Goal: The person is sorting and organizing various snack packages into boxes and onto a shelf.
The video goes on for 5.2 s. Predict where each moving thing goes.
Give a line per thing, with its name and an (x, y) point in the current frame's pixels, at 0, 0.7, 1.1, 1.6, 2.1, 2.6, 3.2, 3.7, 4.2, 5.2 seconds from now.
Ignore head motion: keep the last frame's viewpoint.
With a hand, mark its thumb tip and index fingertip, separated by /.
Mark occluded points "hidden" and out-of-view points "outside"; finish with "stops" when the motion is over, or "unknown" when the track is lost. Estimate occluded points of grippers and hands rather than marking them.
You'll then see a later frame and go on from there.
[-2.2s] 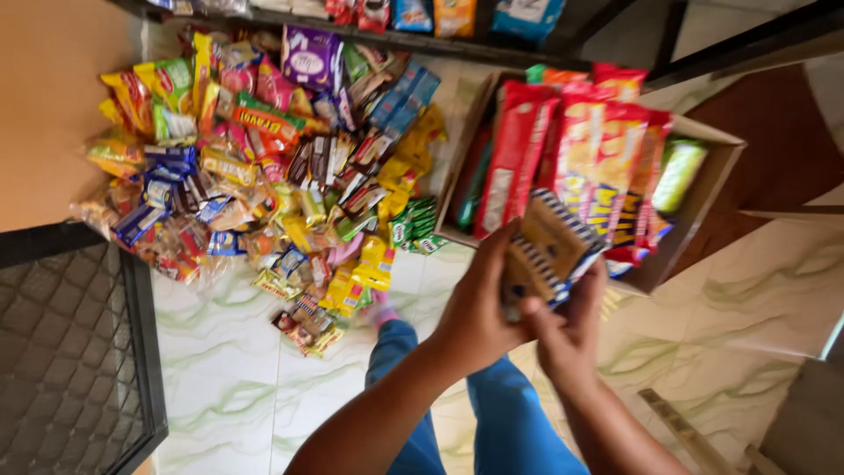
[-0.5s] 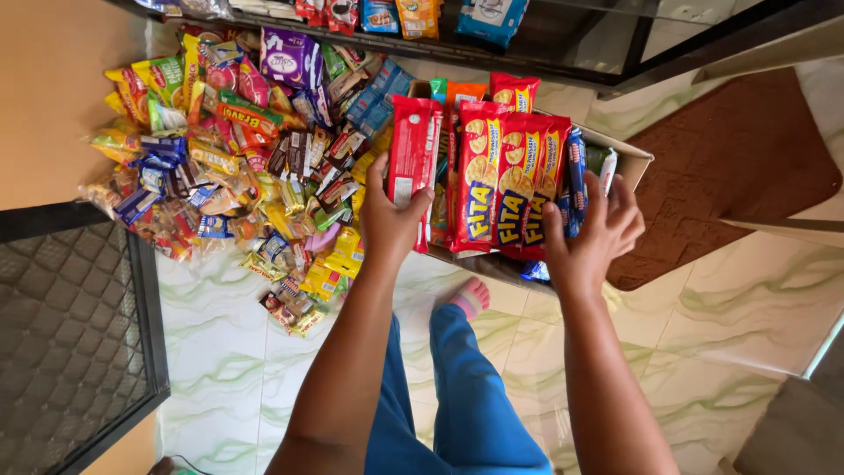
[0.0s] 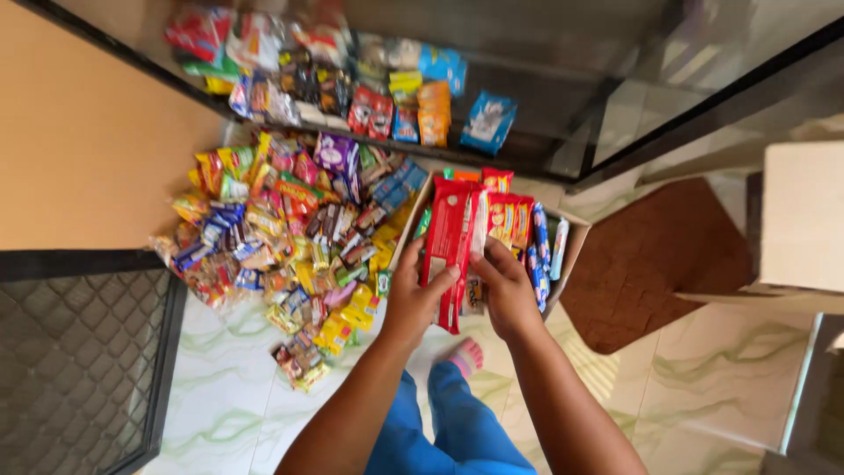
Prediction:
red cracker pack: (451, 248) outside hidden hidden outside outside hidden outside outside outside
clear-wrapped brown biscuit pack: (476, 270) (462, 131) hidden hidden outside hidden hidden hidden hidden hidden
left hand: (455, 268)/(439, 234) (404, 120)/outside outside outside outside outside outside outside outside outside
right hand: (471, 255)/(463, 234) (457, 108)/(486, 70) outside unknown

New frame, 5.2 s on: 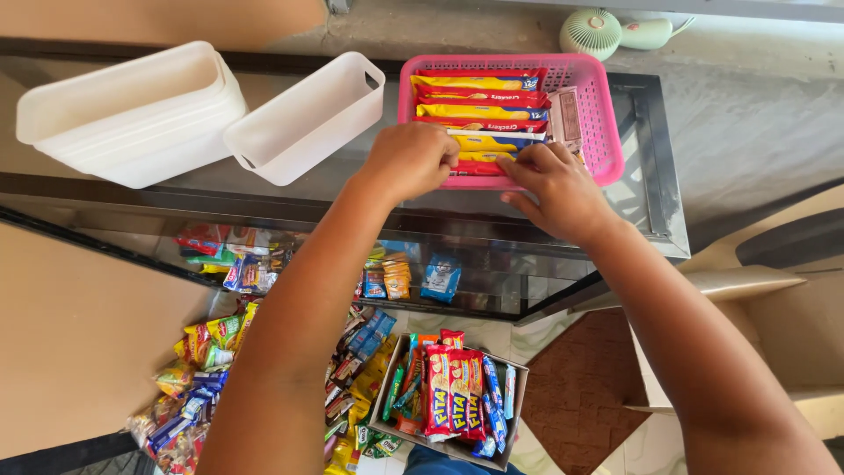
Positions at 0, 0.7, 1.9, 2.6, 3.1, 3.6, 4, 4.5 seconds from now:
red cracker pack: (480, 168) (468, 146) stops
clear-wrapped brown biscuit pack: (566, 121) (552, 124) (544, 113) (550, 111) hidden hidden hidden hidden
pair of red Fita cracker packs: (447, 393) (447, 393) (447, 393) (447, 393) (447, 393) (456, 348) (448, 333) (449, 340)
left hand: (443, 164)/(447, 164) (518, 171)/(502, 130) (522, 173)/(511, 115) (538, 156)/(532, 120) (515, 279)/(519, 262) (458, 363)/(430, 333) (454, 356)/(442, 346) (454, 355)/(436, 337)
right hand: (505, 197)/(499, 162) (557, 133)/(558, 104) (540, 130)/(536, 120) (562, 112)/(564, 90) (529, 272)/(526, 253) (476, 363)/(482, 349) (463, 356)/(468, 340) (458, 355)/(459, 344)

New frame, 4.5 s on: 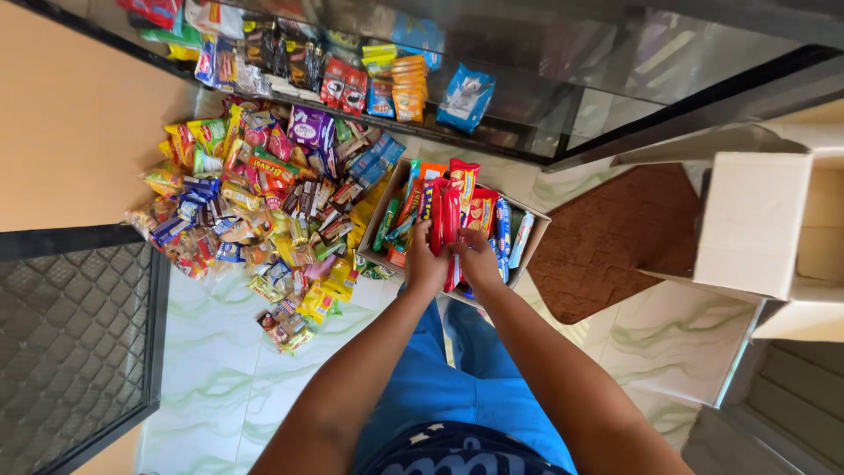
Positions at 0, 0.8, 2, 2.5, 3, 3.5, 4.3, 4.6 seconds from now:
pair of red Fita cracker packs: (446, 224) outside outside outside outside outside outside outside
left hand: (449, 243)/(430, 219) (633, 117)/outside outside outside outside outside outside outside
right hand: (454, 243)/(458, 229) (649, 45)/outside outside outside outside outside outside outside

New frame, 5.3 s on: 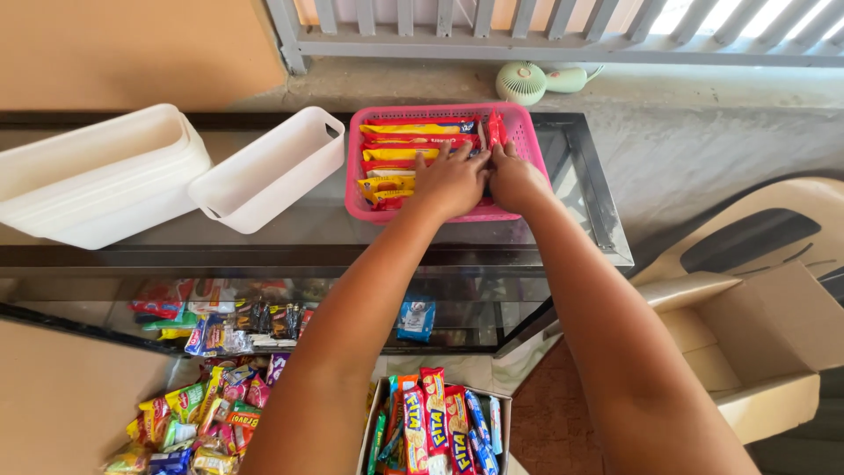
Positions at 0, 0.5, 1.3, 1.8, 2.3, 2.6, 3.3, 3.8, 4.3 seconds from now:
pair of red Fita cracker packs: (497, 142) (496, 144) hidden hidden hidden hidden hidden (468, 117) (468, 117)
red Fita cracker pack: (414, 425) (414, 425) (413, 386) (412, 364) (411, 363) (415, 362) (426, 353) (472, 250) (412, 88)
red Fita cracker pack: (434, 410) (434, 410) (432, 375) (432, 355) (432, 349) (436, 353) (445, 354) (499, 255) (496, 97)
left hand: (484, 174)/(488, 149) (487, 181)/(486, 155) (458, 320)/(460, 310) (423, 391)/(401, 369) (419, 387)/(406, 377) (424, 386)/(415, 380) (427, 380)/(429, 365) (469, 266)/(470, 244) (418, 95)/(399, 77)
right hand: (490, 168)/(496, 145) (495, 170)/(492, 146) (472, 320)/(464, 303) (453, 380)/(451, 365) (437, 375)/(440, 346) (432, 370)/(446, 350) (442, 372)/(450, 350) (478, 268)/(501, 219) (497, 103)/(516, 55)

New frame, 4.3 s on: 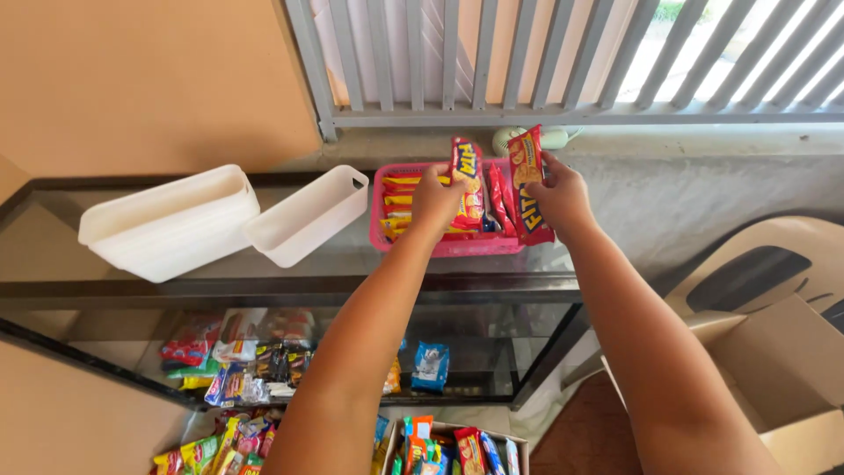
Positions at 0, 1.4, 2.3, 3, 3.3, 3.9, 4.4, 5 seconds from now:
red Fita cracker pack: (466, 182) (455, 193) (455, 193) (455, 193) (463, 202) (523, 209) (529, 213) (530, 211)
red Fita cracker pack: (529, 186) (523, 191) (522, 196) (523, 195) (527, 216) hidden hidden hidden
left hand: (464, 183)/(448, 169) (516, 235)/(509, 198) (512, 238)/(500, 196) (503, 237)/(510, 194) (476, 228)/(456, 186) (526, 205)/(516, 205) (524, 223)/(520, 215) (503, 218)/(505, 203)
right hand: (528, 187)/(540, 152) (516, 202)/(518, 201) (514, 226)/(522, 202) (509, 216)/(523, 196) (531, 207)/(531, 198) (536, 209)/(536, 200) (541, 214)/(536, 207) (539, 215)/(540, 193)

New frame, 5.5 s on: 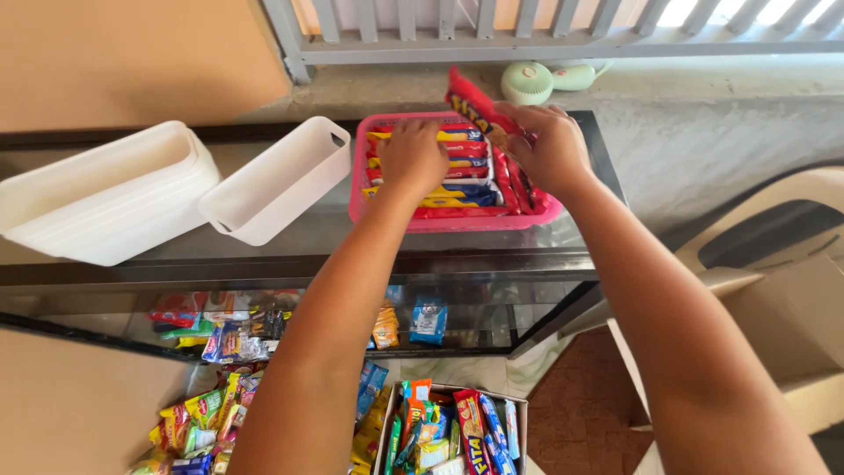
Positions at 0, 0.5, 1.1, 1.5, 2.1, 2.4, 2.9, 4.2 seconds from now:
red Fita cracker pack: (483, 113) (420, 124) (416, 118) (418, 124) (420, 117) (420, 126) (422, 123) hidden
red Fita cracker pack: (472, 433) (472, 433) (472, 433) (472, 433) (472, 433) (472, 433) (472, 433) (466, 356)
left hand: (441, 146)/(438, 123) (401, 157)/(398, 141) (394, 132)/(399, 89) (387, 126)/(398, 102) (385, 115)/(392, 97) (387, 125)/(391, 106) (402, 138)/(394, 123) (480, 381)/(455, 360)
right hand: (513, 140)/(498, 106) (462, 123)/(437, 110) (448, 131)/(425, 89) (449, 136)/(440, 93) (460, 120)/(452, 97) (459, 129)/(452, 109) (455, 143)/(444, 111) (491, 383)/(489, 369)

